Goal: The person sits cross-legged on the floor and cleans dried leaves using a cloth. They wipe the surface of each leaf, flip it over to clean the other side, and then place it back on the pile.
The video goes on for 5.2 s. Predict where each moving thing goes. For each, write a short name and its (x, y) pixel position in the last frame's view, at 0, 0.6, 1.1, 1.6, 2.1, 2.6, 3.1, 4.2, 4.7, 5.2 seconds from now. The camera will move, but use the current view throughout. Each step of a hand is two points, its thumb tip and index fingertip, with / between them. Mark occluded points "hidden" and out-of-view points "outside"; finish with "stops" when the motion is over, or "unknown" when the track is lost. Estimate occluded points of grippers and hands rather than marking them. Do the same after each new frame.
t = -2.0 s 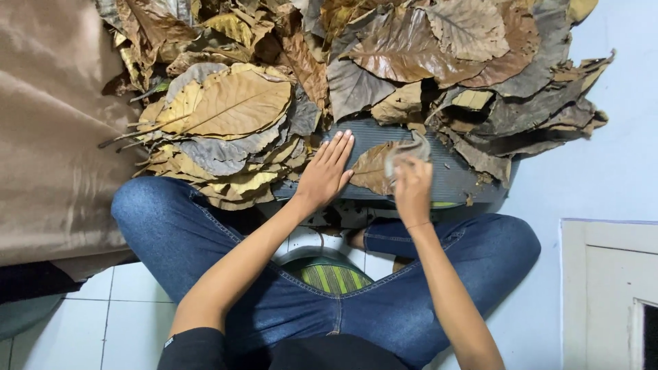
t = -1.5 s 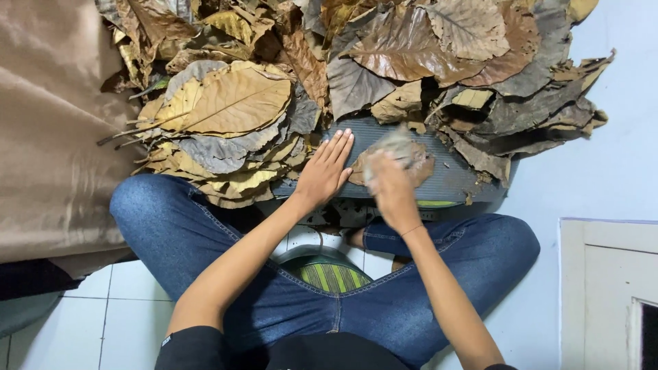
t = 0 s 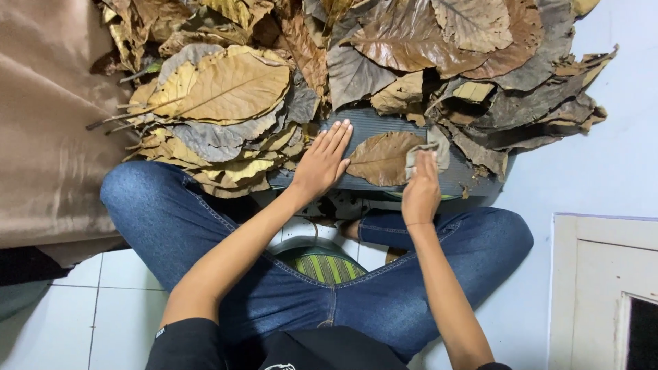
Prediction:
small grey cloth: (429, 154) (380, 145) (403, 142) (414, 141) (406, 147) (377, 147) (395, 148) (401, 144) (371, 145) (408, 146)
right hand: (418, 171)/(421, 152) (373, 171)/(368, 152) (388, 167)/(383, 146) (408, 155)/(408, 135) (389, 165)/(389, 145) (367, 176)/(369, 155) (385, 175)/(383, 156) (390, 161)/(388, 139) (361, 167)/(359, 148) (393, 170)/(393, 149)

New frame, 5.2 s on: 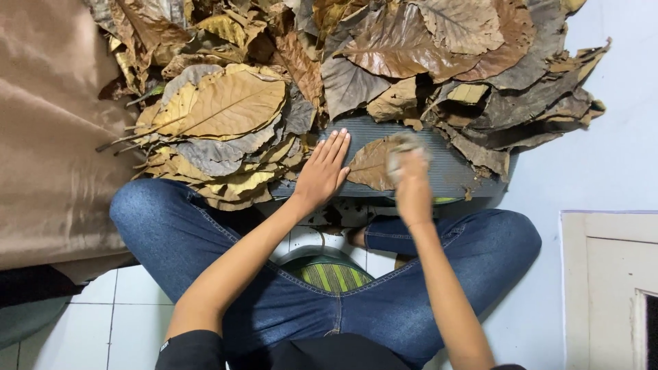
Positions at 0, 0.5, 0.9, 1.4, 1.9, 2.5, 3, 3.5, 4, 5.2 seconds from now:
small grey cloth: (405, 151) (414, 151) (414, 152) (377, 155) (390, 151) (440, 151) (435, 162) (435, 162) (435, 162) (416, 166)
left hand: (350, 167)/(349, 137) (350, 168)/(350, 137) (350, 167)/(350, 137) (351, 167)/(350, 137) (350, 169)/(350, 138) (350, 169)/(353, 159) (351, 181)/(349, 162) (347, 162)/(360, 151) (325, 170)/(341, 154) (412, 156)/(409, 156)
right hand: (393, 175)/(392, 154) (407, 168)/(406, 149) (407, 167)/(407, 149) (370, 184)/(364, 165) (377, 169)/(374, 153) (441, 157)/(443, 145) (386, 165)/(385, 141) (407, 157)/(400, 144) (403, 165)/(419, 146) (427, 155)/(438, 138)

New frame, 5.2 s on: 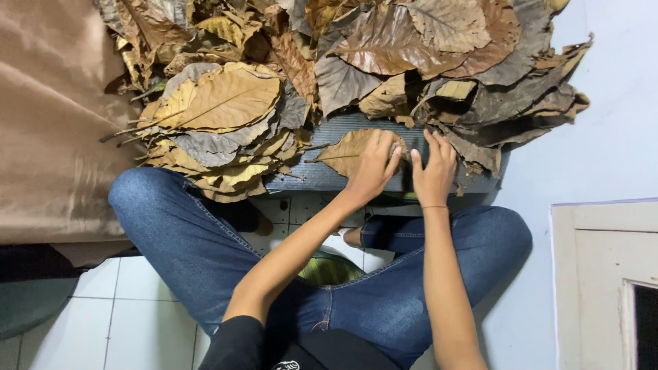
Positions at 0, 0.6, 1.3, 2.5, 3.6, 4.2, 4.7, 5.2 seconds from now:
small grey cloth: (397, 151) (400, 151) (387, 134) (361, 126) (367, 131) (355, 135) (349, 142) (363, 136)
left hand: (400, 148)/(397, 148) (409, 162)/(402, 135) (389, 147)/(402, 129) (367, 148)/(378, 127) (365, 149)/(375, 128) (353, 153)/(357, 130) (356, 161)/(358, 138) (369, 153)/(378, 132)
right hand: (416, 149)/(427, 132) (411, 157)/(421, 131) (406, 153)/(418, 132) (404, 149)/(419, 132) stops

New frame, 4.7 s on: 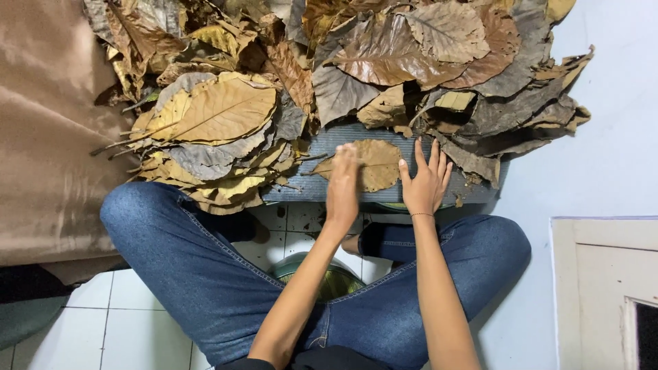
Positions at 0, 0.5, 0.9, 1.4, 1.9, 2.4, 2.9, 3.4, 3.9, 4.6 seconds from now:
small grey cloth: (347, 158) (359, 154) (349, 149) (352, 149) (360, 148) (370, 154) (384, 160) (358, 147) (358, 142) (374, 37)
left hand: (354, 173)/(356, 150) (367, 166)/(376, 144) (344, 161)/(351, 135) (352, 159)/(358, 134) (361, 159)/(374, 139) (378, 170)/(385, 151) (390, 180)/(406, 162) (359, 159)/(369, 141) (350, 155)/(363, 129) (396, 61)/(401, 26)

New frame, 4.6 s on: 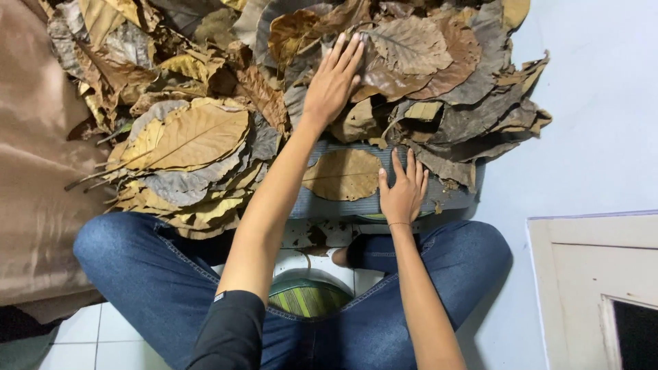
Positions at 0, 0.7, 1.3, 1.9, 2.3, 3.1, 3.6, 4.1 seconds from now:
small grey cloth: (338, 53) (339, 68) (339, 68) (339, 68) (339, 68) (339, 68) (339, 68) hidden
small brown oval leaf: (342, 175) (343, 175) (359, 181) (191, 131) (188, 130) (204, 127) stops
pale beige ragged leaf: (409, 45) (409, 45) (409, 45) (409, 45) (409, 45) (409, 45) (421, 41) (422, 44)
left hand: (361, 75)/(361, 42) (302, 184)/(300, 166) (320, 185)/(316, 185) (149, 151)/(119, 137) (202, 163)/(182, 145) (228, 135)/(205, 118) (388, 45)/(386, 11) (385, 40)/(388, 36)
right hand: (383, 170)/(394, 151) (374, 171)/(384, 162) (399, 169)/(399, 166) (234, 105)/(232, 94) (200, 144)/(195, 129) (335, 112)/(337, 108) (438, 61)/(459, 41) (457, 53)/(458, 57)

